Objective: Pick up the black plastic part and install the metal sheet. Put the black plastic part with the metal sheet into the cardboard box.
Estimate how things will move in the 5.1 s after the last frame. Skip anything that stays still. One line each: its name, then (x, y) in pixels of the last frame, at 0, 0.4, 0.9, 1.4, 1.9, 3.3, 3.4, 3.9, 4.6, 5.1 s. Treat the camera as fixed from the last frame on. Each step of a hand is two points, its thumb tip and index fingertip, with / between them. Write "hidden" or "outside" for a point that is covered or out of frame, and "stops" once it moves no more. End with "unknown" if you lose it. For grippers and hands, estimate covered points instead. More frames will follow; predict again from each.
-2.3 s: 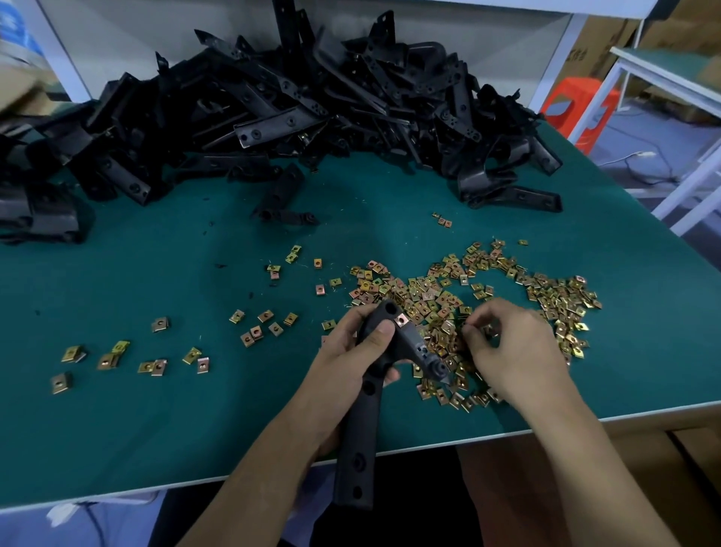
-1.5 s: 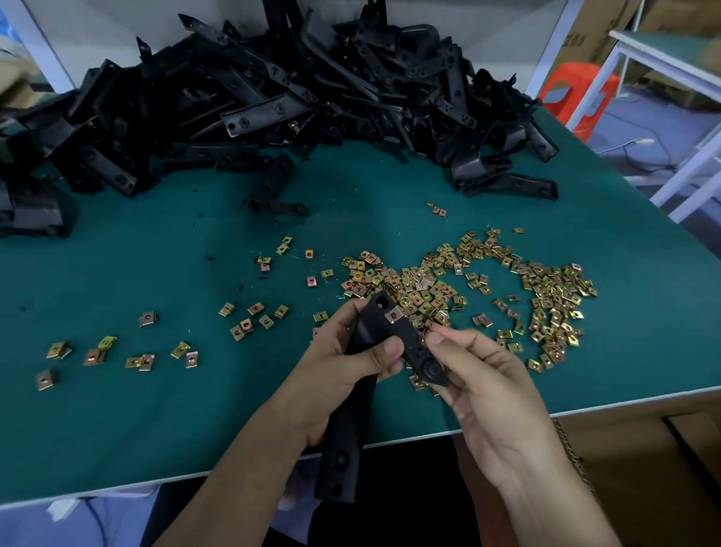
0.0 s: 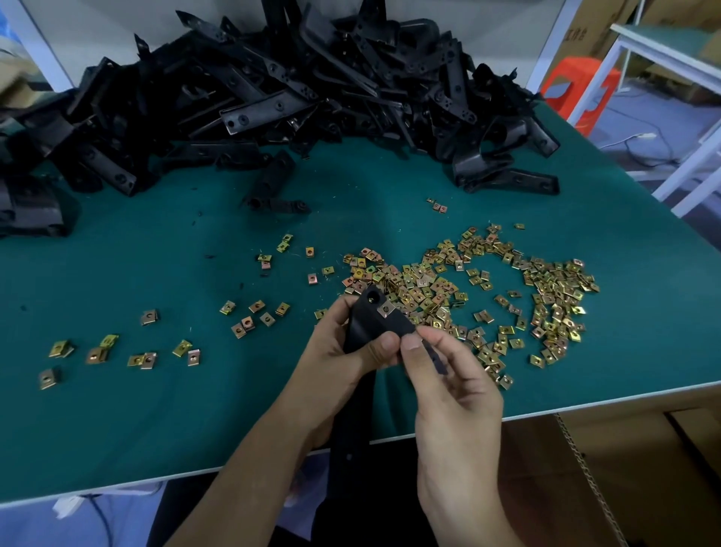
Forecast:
black plastic bracket: (363, 367) (396, 367) (672, 437) outside hidden hidden hidden hidden hidden hidden
black plastic bracket: (270, 187) (270, 187) (270, 187) (270, 187) (270, 187) (256, 296) (264, 306) (291, 327) (311, 336) (316, 337)
small brass metal clip: hidden (450, 334) outside outside hidden hidden hidden hidden hidden hidden
left hand: (400, 338)/(387, 314) (436, 331)/(425, 281) (705, 381)/(710, 333) outside (654, 360)/(705, 342) (275, 275)/(253, 274) (302, 297)/(262, 292) (338, 322)/(294, 327) (356, 332)/(311, 339) (358, 332)/(315, 336)
right hand: (413, 340)/(419, 325) (435, 359)/(460, 327) outside outside (651, 378)/(679, 338) (375, 274)/(380, 221) (402, 302)/(426, 262) (428, 289)/(418, 282) (394, 303)/(397, 289) (381, 308)/(392, 293)

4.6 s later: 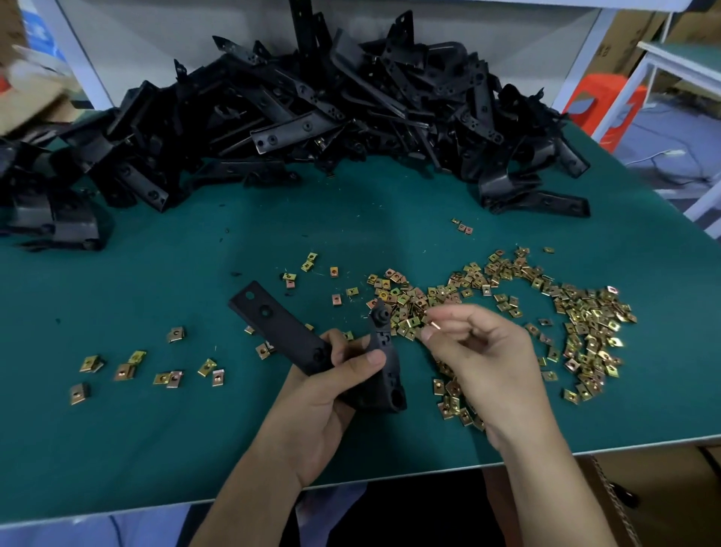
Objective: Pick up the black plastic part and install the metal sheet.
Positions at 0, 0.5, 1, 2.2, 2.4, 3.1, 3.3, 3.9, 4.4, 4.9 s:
small brass metal clip: (435, 326) hidden hidden (405, 335) (401, 332) stops
right hand: (422, 331)/(426, 317) (407, 334)/(418, 319) (411, 330)/(406, 323) (408, 331)/(389, 321) (405, 332)/(396, 331) (406, 334)/(400, 335) (404, 332)/(392, 325) (405, 334)/(392, 335) (398, 341)/(381, 330) (401, 330)/(386, 343)

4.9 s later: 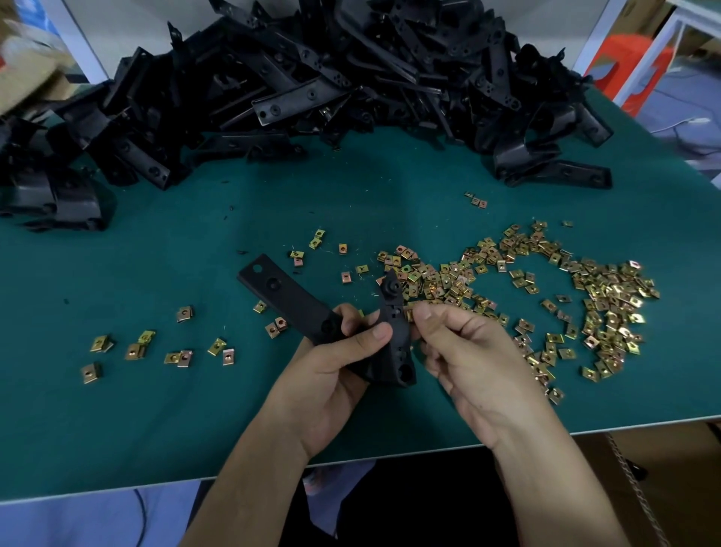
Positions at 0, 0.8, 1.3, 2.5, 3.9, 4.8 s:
small brass metal clip: (409, 310) (407, 309) hidden hidden (394, 313) (382, 306)
left hand: (390, 334)/(347, 334) (387, 337)/(352, 338) (388, 339)/(351, 340) (393, 346)/(359, 338) (392, 331)/(366, 326) (369, 326)/(366, 310)
right hand: (414, 308)/(399, 320) (409, 305)/(391, 314) (408, 307)/(382, 313) (400, 314)/(397, 342) (421, 330)/(407, 307) (419, 338)/(407, 321)

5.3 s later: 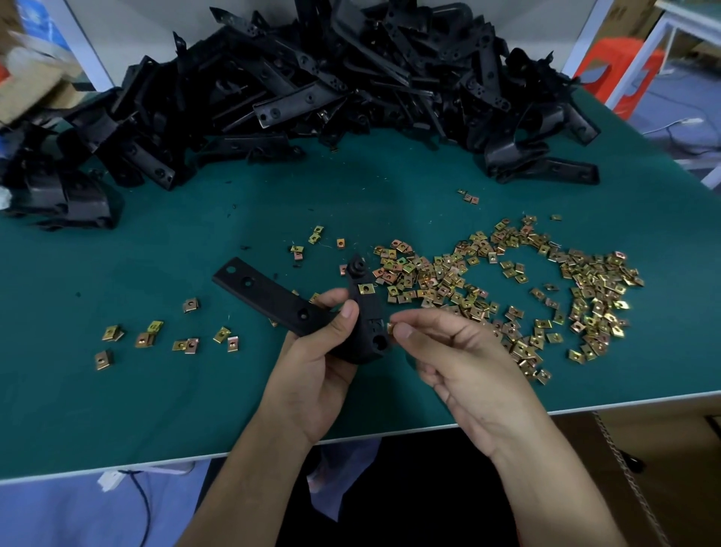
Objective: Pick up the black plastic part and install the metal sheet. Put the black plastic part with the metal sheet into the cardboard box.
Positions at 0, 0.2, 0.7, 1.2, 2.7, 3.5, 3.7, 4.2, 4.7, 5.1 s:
black plastic bracket: (319, 319) (317, 320) (318, 320) (317, 321) (716, 415) hidden hidden hidden hidden hidden
small brass metal clip: (366, 289) (364, 288) (365, 290) (365, 287) outside hidden hidden hidden hidden hidden
small brass metal clip: (391, 327) (384, 322) (386, 322) (385, 321) outside hidden hidden hidden hidden hidden
left hand: (355, 312)/(351, 295) (355, 312)/(352, 295) (355, 314)/(350, 298) (357, 315)/(350, 300) (710, 398)/(696, 330) outside (557, 322)/(597, 308) (204, 221)/(194, 200) unknown
right hand: (394, 331)/(387, 323) (391, 329)/(383, 318) (395, 330)/(388, 320) (394, 325)/(384, 319) outside outside (556, 337)/(556, 317) (426, 303)/(424, 295) unknown

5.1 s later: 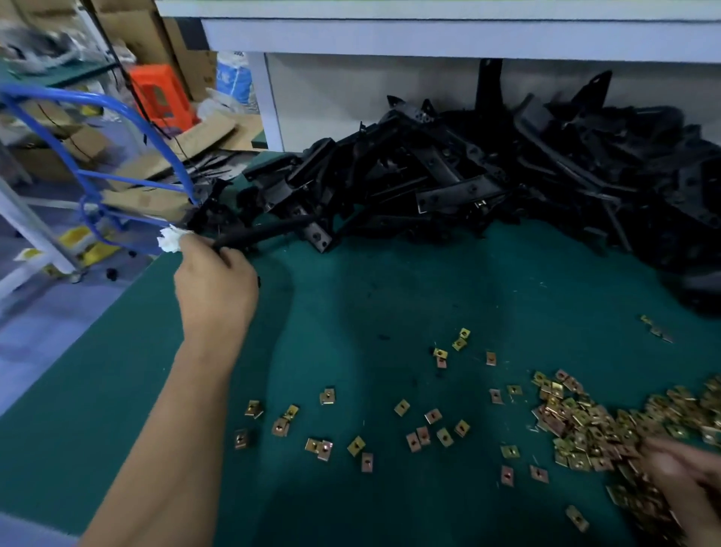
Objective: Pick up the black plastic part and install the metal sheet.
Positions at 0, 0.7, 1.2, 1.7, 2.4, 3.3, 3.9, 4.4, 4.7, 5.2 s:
black plastic bracket: hidden (470, 444) (483, 492) (493, 506) (491, 505) (481, 484) stops
small brass metal clip: hidden (649, 503) (606, 513) (594, 502) (577, 508) (547, 474) stops
small brass metal clip: hidden hidden hidden hidden hidden hidden (620, 525) (594, 522) (594, 518) (581, 543)

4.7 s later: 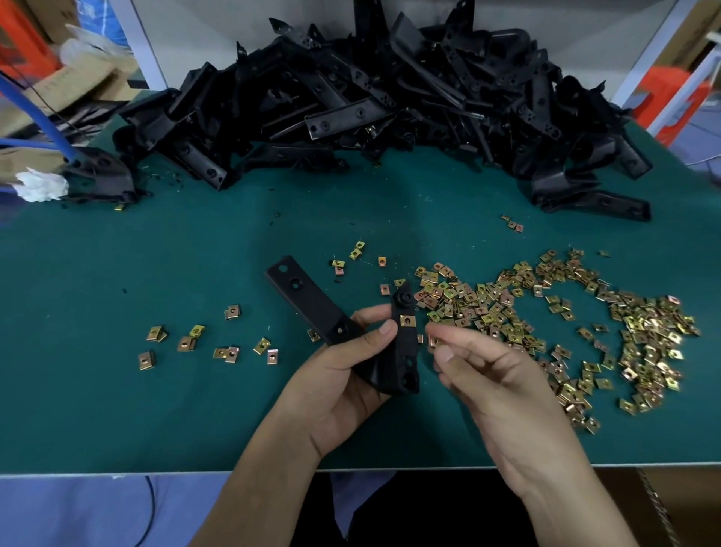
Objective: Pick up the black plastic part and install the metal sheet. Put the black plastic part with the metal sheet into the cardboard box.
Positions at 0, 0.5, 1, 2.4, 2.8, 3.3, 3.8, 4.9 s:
black plastic bracket: (355, 336) (354, 336) (355, 338) (662, 386) outside outside hidden hidden
black plastic bracket: (347, 117) (347, 117) (347, 117) (347, 117) (347, 117) (347, 117) (347, 117) (345, 143)
small brass metal clip: (408, 321) (406, 320) (407, 322) outside hidden hidden hidden hidden
small brass metal clip: (434, 342) (421, 357) (411, 365) hidden hidden hidden hidden hidden
left hand: (400, 333)/(402, 310) (392, 332)/(402, 313) (394, 337)/(399, 317) (672, 401)/(642, 319) outside outside (562, 300)/(605, 290) (297, 181)/(298, 166)
right hand: (434, 353)/(426, 326) (431, 356)/(410, 359) (418, 365)/(402, 367) (696, 433)/outside outside outside (570, 314)/(583, 275) (316, 165)/(316, 177)

